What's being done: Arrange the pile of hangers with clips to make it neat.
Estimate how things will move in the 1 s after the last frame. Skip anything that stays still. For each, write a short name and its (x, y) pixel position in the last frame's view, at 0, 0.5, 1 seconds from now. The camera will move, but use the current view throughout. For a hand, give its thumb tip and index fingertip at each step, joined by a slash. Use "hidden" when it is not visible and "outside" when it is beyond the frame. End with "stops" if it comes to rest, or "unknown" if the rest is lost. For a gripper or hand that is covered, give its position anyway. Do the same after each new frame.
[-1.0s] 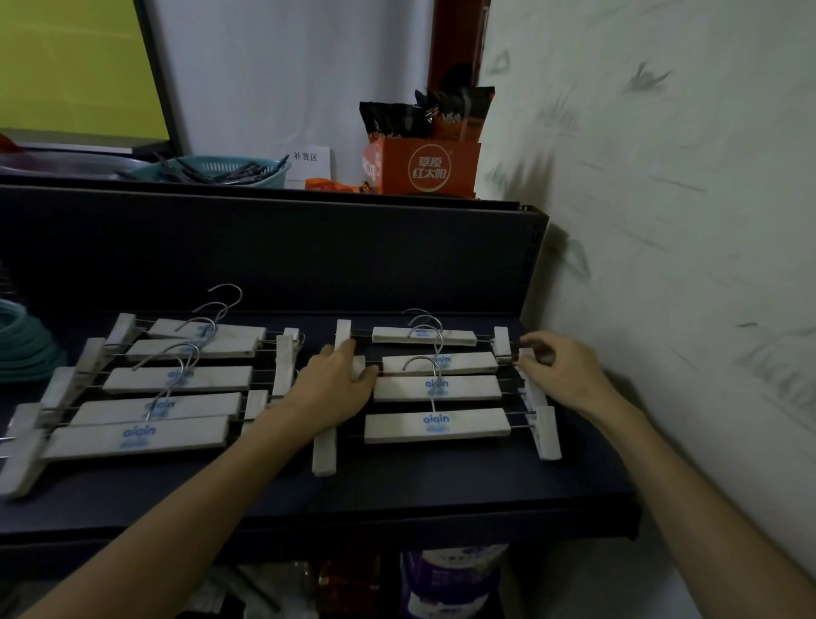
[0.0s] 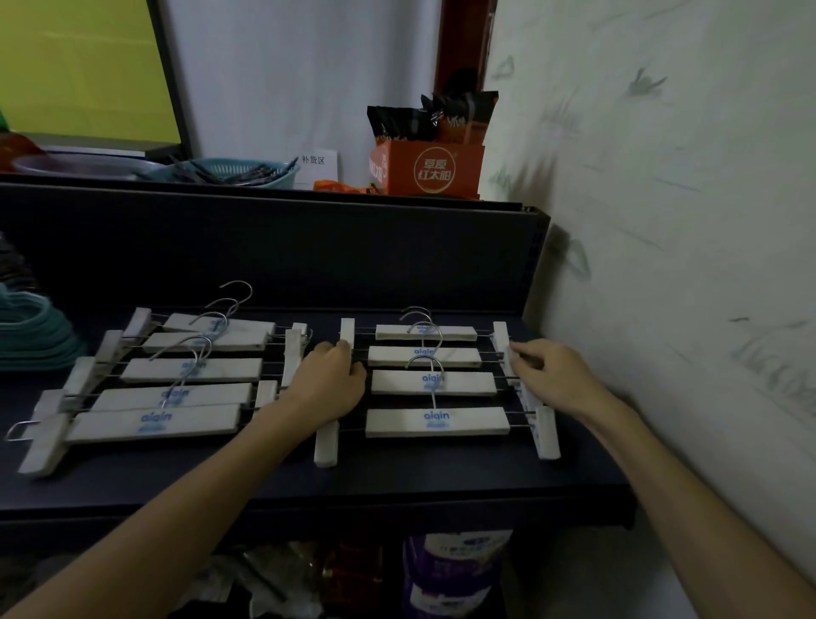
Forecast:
left hand: (357, 361)/(349, 368) (370, 384)/(355, 359) (379, 393)/(358, 369)
right hand: (512, 355)/(508, 339) (526, 382)/(526, 358) (512, 398)/(527, 367)

